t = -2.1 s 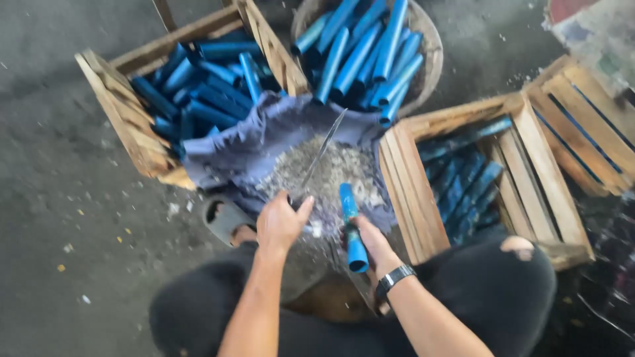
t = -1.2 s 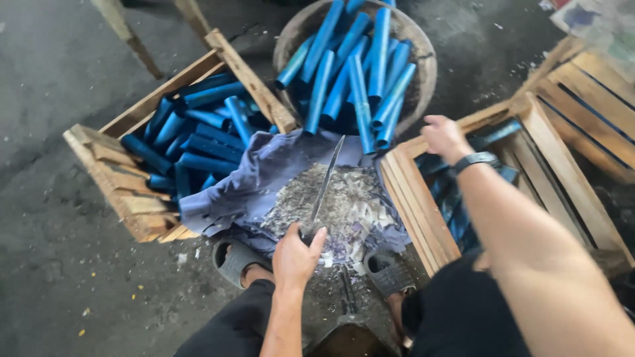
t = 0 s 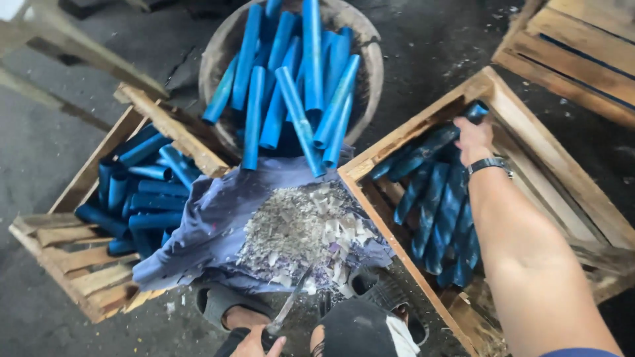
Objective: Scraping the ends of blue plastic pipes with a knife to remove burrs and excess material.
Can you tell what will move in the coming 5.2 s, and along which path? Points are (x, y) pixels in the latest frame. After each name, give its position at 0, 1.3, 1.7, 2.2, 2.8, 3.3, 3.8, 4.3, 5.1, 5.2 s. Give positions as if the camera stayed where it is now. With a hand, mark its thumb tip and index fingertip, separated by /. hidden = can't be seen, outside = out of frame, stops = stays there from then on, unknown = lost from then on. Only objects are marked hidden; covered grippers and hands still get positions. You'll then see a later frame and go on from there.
long metal knife: (288, 305) outside (270, 320) outside outside outside (260, 295) (257, 313) outside outside
blue plastic pipe with white residue: (437, 142) outside outside outside outside outside outside outside outside outside
left hand: (287, 333)/(267, 328) outside (269, 344)/(262, 333) outside outside outside (268, 343)/(257, 329) outside/(253, 345) outside outside
right hand: (458, 118)/(479, 111) (357, 333)/(348, 342) outside (335, 356)/outside outside outside (331, 353)/(307, 325) outside/(301, 348) outside outside

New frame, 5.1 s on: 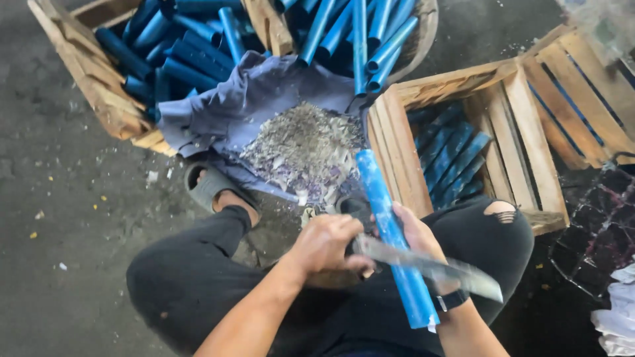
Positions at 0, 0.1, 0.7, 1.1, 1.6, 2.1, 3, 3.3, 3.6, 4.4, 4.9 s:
long metal knife: (412, 261) (378, 212) (337, 158) (389, 216) (362, 190) (345, 171) (398, 236) (341, 164) (348, 175) (401, 232) (406, 237)
blue plastic pipe with white residue: (395, 240) (399, 240) (397, 229) (398, 221) (400, 219) (395, 223) (394, 217) (393, 220) (394, 223) (393, 218) (394, 214)
left hand: (373, 267)/(358, 232) (363, 230)/(339, 214) (335, 184)/(313, 188) (366, 227)/(346, 210) (354, 204)/(329, 201) (336, 189)/(315, 195) (367, 244)/(347, 219) (336, 190)/(315, 192) (339, 191)/(319, 195) (367, 242)/(347, 216) (370, 245)/(348, 219)
right hand: (391, 195)/(377, 215) (394, 205)/(381, 219) (390, 195)/(375, 190) (394, 184)/(382, 193) (397, 187)/(381, 191) (392, 193)/(378, 193) (391, 189)/(374, 190) (389, 191)/(374, 190) (387, 193)/(370, 190) (393, 186)/(379, 198) (389, 184)/(376, 189)

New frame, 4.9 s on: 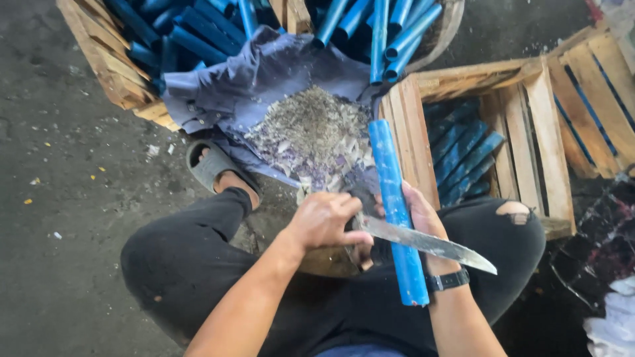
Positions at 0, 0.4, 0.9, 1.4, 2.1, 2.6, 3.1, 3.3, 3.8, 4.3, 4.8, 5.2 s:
long metal knife: (409, 237) (408, 227) (390, 207) (340, 157) (400, 224) (399, 210) (359, 163) (393, 206) (397, 207) (397, 225) (388, 201) (359, 169)
left hand: (370, 243)/(350, 214) (369, 234)/(347, 207) (362, 216)/(337, 197) (337, 177)/(311, 180) (365, 234)/(341, 207) (368, 222)/(343, 202) (349, 185)/(321, 181) (362, 223)/(340, 203) (363, 219)/(338, 197) (363, 236)/(340, 209) (358, 216)/(334, 195) (345, 192)/(321, 183)
right hand: (395, 180)/(381, 185) (400, 180)/(387, 182) (398, 181)/(383, 189) (394, 186)/(377, 197) (399, 183)/(383, 197) (400, 179)/(388, 193) (403, 181)/(385, 189) (404, 186)/(389, 193) (403, 185)/(384, 191) (400, 181)/(379, 191) (398, 183)/(384, 190) (397, 181)/(378, 189)

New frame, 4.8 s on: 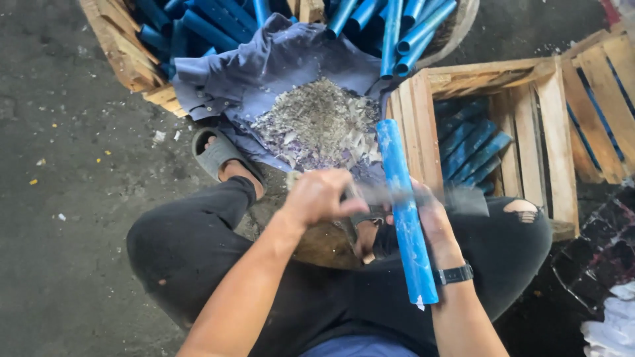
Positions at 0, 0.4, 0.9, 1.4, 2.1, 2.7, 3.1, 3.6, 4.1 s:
long metal knife: (399, 195) (371, 162) (341, 135) (345, 125) (390, 175) (404, 196) (424, 227) (422, 223) (418, 215)
blue plastic pipe with white residue: (406, 211) (408, 213) (410, 196) (438, 153) (422, 234) (418, 239) (416, 239) (413, 237) (411, 238)
left hand: (368, 210)/(344, 188) (357, 185)/(331, 175) (334, 156)/(309, 162) (333, 149)/(310, 160) (365, 193)/(341, 185) (377, 208)/(352, 197) (388, 234)/(361, 209) (388, 230)/(360, 207) (386, 223)/(358, 203)
right hand: (409, 179)/(394, 185) (408, 177)/(388, 184) (422, 168)/(401, 176) (450, 139)/(425, 135) (423, 204)/(401, 214) (421, 213)/(398, 220) (419, 211)/(396, 206) (417, 208)/(398, 197) (415, 210)/(388, 220)

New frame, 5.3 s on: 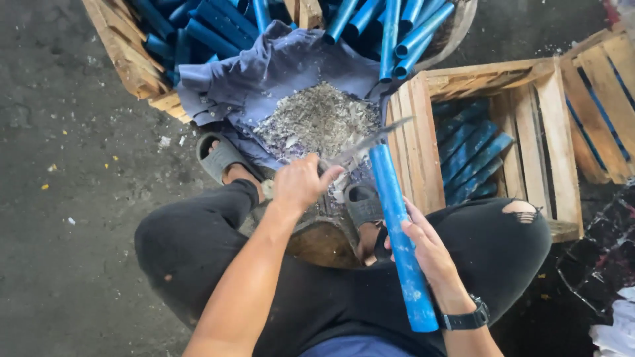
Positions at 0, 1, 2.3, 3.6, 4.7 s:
long metal knife: (357, 149) (351, 152) (415, 223) (383, 176) (352, 156)
left hand: (342, 167)/(313, 177) (338, 173)/(310, 171) (378, 234)/(353, 209) (364, 193)/(339, 190) (341, 175)/(315, 180)
right hand: (401, 221)/(398, 193) (405, 218)/(395, 195) (408, 215)/(393, 201) (406, 213)/(392, 204) (406, 213)/(390, 206)

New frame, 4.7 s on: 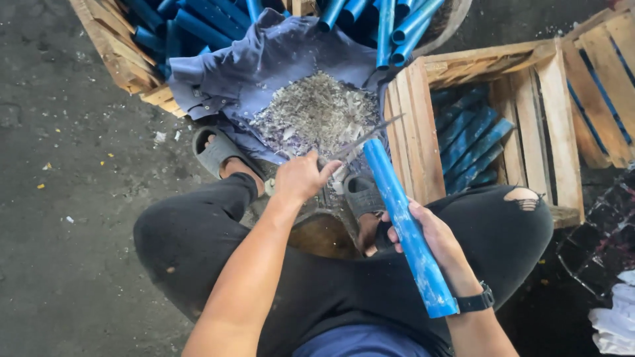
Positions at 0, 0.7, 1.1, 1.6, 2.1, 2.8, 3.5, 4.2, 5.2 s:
long metal knife: (353, 145) (379, 178) (367, 146) (351, 135) (374, 157) (407, 196) (397, 182) (355, 143) (401, 182)
left hand: (342, 164)/(316, 170) (368, 193)/(345, 184) (350, 169)/(325, 171) (340, 161)/(316, 163) (353, 177)/(328, 174) (373, 207)/(350, 188) (372, 199)/(347, 186) (344, 162)/(318, 167) (376, 199)/(350, 189)

